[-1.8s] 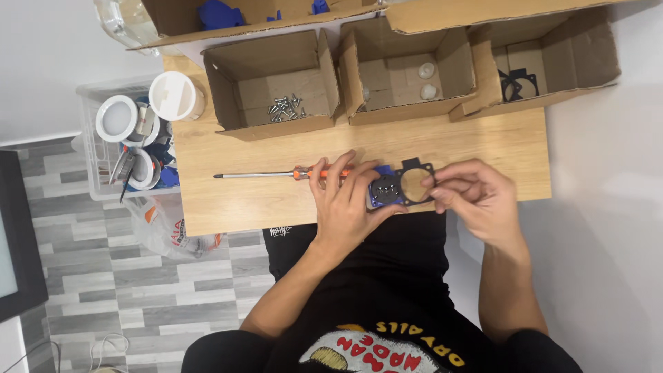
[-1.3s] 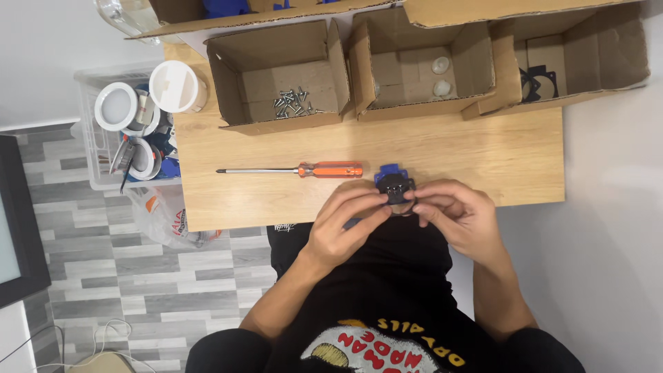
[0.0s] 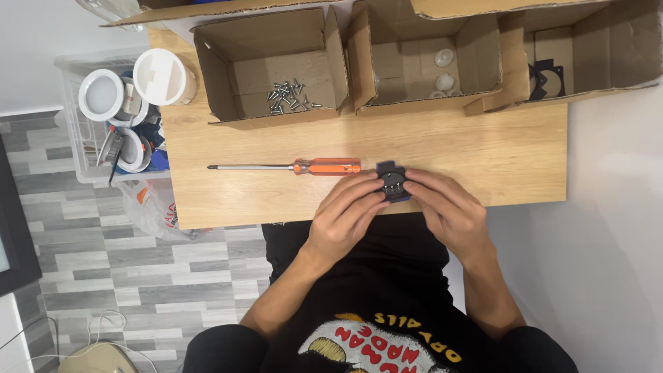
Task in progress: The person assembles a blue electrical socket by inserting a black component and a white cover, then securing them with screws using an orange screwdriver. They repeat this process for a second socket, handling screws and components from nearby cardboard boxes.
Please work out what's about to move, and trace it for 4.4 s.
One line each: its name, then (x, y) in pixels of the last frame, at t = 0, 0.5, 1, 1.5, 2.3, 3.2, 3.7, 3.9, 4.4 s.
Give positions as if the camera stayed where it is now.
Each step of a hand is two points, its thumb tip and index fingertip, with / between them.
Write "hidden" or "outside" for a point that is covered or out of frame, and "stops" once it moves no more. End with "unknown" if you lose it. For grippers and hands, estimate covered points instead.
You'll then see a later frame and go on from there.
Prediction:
blue socket with black core: (393, 183) (391, 183) (391, 183) (393, 188) (390, 196) (366, 190) (355, 188) stops
black ring gasket: (392, 181) (391, 181) (391, 181) (393, 186) (390, 197) (368, 191) (358, 191) (356, 189) (357, 185)
left hand: (389, 197)/(389, 193) (384, 201)/(385, 198) (381, 200)/(384, 202) (391, 208)/(383, 207) (380, 193)/(381, 180) (388, 210)/(377, 156) (373, 209)/(361, 155) (373, 207)/(361, 156) (366, 203)/(360, 153)
right hand: (408, 188)/(402, 184) (409, 196)/(402, 196) (413, 194)/(404, 201) (420, 182)/(411, 175) (403, 189)/(402, 181) (454, 82)/(461, 63) outside outside outside

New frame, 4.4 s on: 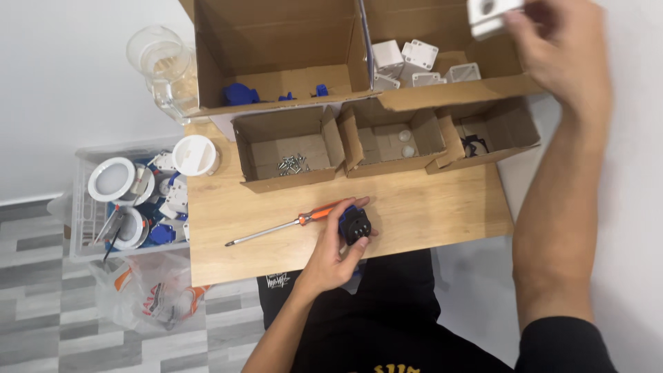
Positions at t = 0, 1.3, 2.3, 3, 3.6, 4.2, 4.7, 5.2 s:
blue socket with black core: (355, 224) (328, 246) (396, 214) (374, 224) (373, 226) (375, 223) (377, 221) (382, 227)
black ring gasket: (356, 225) (328, 249) hidden hidden hidden hidden hidden hidden
white square housing: (493, 15) (373, 223) (370, 222) (359, 229) (359, 228) (369, 226) (380, 222) (387, 234)
left hand: (365, 238)/(356, 201) (353, 245)/(318, 227) (386, 250)/(355, 217) (378, 241)/(361, 209) (373, 243)/(353, 214) (376, 238)/(374, 216) (378, 239)/(374, 218) (388, 236)/(387, 222)
right hand: (507, 12)/(509, 20) (375, 245)/(370, 242) (398, 234)/(391, 202) (380, 239)/(361, 223) (378, 244)/(369, 227) (385, 240)/(373, 211) (390, 140)/(398, 148) (403, 134)/(395, 133)

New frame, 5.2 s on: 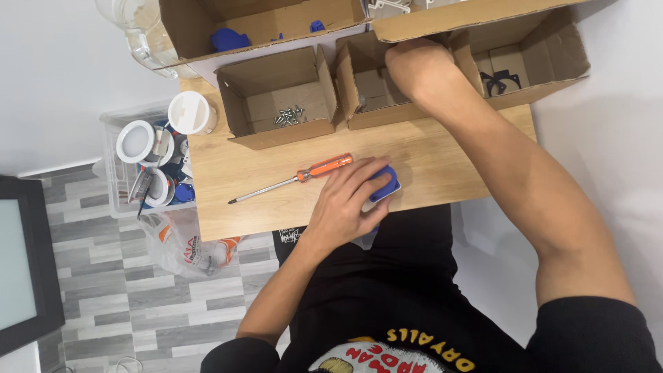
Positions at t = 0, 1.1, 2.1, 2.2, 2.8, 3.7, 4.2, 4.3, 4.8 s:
blue socket with black core: (382, 183) (368, 199) (367, 205) (367, 206) (366, 227) (332, 278) (306, 242) (299, 241) (313, 223)
white square housing: (384, 192) (366, 201) (368, 204) (368, 204) (364, 202) (337, 248) (313, 216) (315, 219) (325, 208)
small translucent round cap: hidden (415, 156) (394, 203) (393, 203) (389, 205) (386, 218) (329, 220) (326, 225) hidden
orange-handled screwdriver: (304, 175) (304, 175) (304, 175) (304, 175) (304, 175) (304, 175) (304, 175) (304, 175) (324, 170)
left hand: (389, 194)/(387, 179) (379, 215)/(362, 197) (381, 220)/(363, 189) (381, 222)/(364, 191) (363, 234)/(370, 230) (341, 289)/(331, 272) (316, 253)/(303, 236) (317, 257)/(291, 232) (331, 245)/(305, 213)
right hand: (418, 75)/(409, 75) (410, 166)/(409, 157) (395, 208)/(391, 198) (393, 208)/(390, 198) (394, 198)/(386, 203) (390, 234)/(388, 220) (348, 198)/(356, 208) (327, 184)/(331, 174) (350, 166)/(343, 153)

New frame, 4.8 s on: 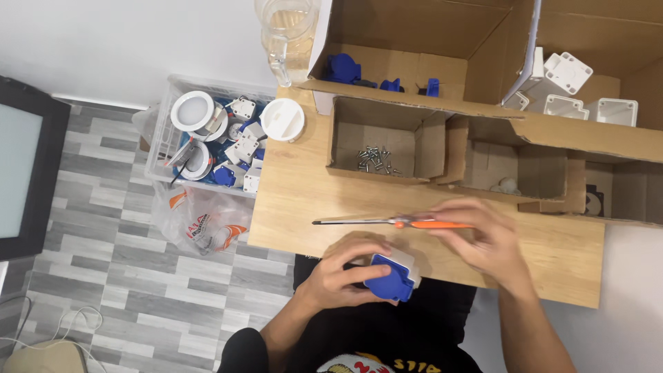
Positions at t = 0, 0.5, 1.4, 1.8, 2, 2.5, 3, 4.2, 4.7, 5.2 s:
blue socket with black core: (391, 280) (421, 229) (424, 227) (427, 235) stops
white square housing: (401, 265) (418, 222) (420, 223) (422, 239) stops
orange-handled screwdriver: (400, 222) (500, 172) (472, 157) (521, 193) (538, 209) (586, 229) (604, 254) (595, 257) (533, 239) (510, 232)
small metal screw: hidden hidden (395, 132) (417, 154) (427, 160) (445, 161) (432, 191) (452, 236) (480, 262) (477, 263)
left hand: (398, 305)/(390, 269) (431, 250)/(422, 219) (430, 250)/(425, 215) (425, 243)/(414, 211) (420, 179)/(408, 152) (421, 152)/(428, 149) (421, 190)/(418, 184) (443, 235)/(446, 228) (452, 271)/(450, 219) (449, 261)/(445, 221)
right hand: (433, 230)/(434, 218) (579, 193)/(603, 165) (512, 178)/(535, 167) (578, 228)/(620, 226) (603, 250)/(644, 250) outside outside outside (572, 233)/(627, 204) (540, 233)/(574, 188)

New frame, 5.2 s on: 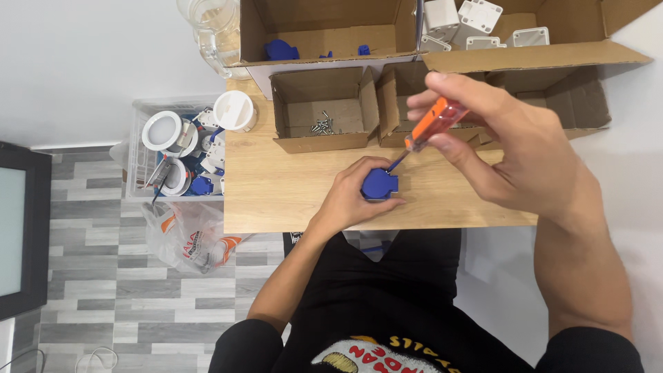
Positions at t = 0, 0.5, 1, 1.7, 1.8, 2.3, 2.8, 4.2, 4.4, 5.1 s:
right hand: (435, 134)/(436, 79) (389, 116)/(416, 78) (434, 135)/(398, 78) (379, 123)/(412, 100) (398, 122)/(404, 88) (408, 137)/(410, 97) (365, 128)/(425, 98) (433, 153)/(406, 119) (398, 155)/(399, 104) (406, 142)/(390, 89)

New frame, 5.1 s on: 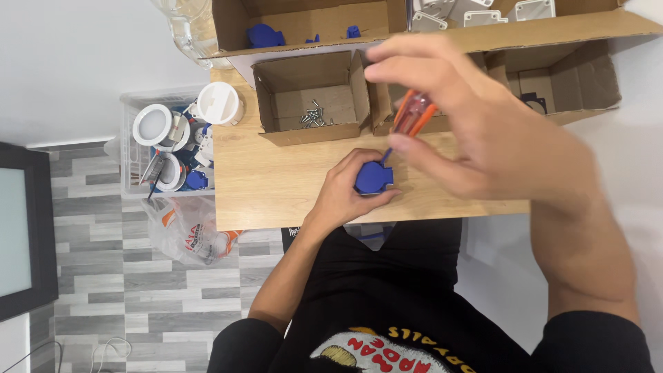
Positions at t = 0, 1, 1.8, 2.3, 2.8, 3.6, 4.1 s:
orange-handled screwdriver: (399, 133) (403, 143) (397, 143) (400, 147) (451, 145) (362, 87) (423, 100)
small metal screw: hidden hidden hidden hidden hidden (303, 89) (318, 90)
left hand: (401, 194)/(383, 158) (400, 193)/(385, 161) (400, 194)/(382, 159) (400, 193)/(378, 162) (399, 192)/(379, 162) (397, 188)/(371, 155) (374, 190)/(356, 152)
right hand: (393, 134)/(372, 76) (364, 177)/(402, 91) (391, 147)/(396, 111) (377, 155)/(420, 122) (493, 150)/(462, 127) (382, 93)/(401, 90) (462, 110)/(508, 88)

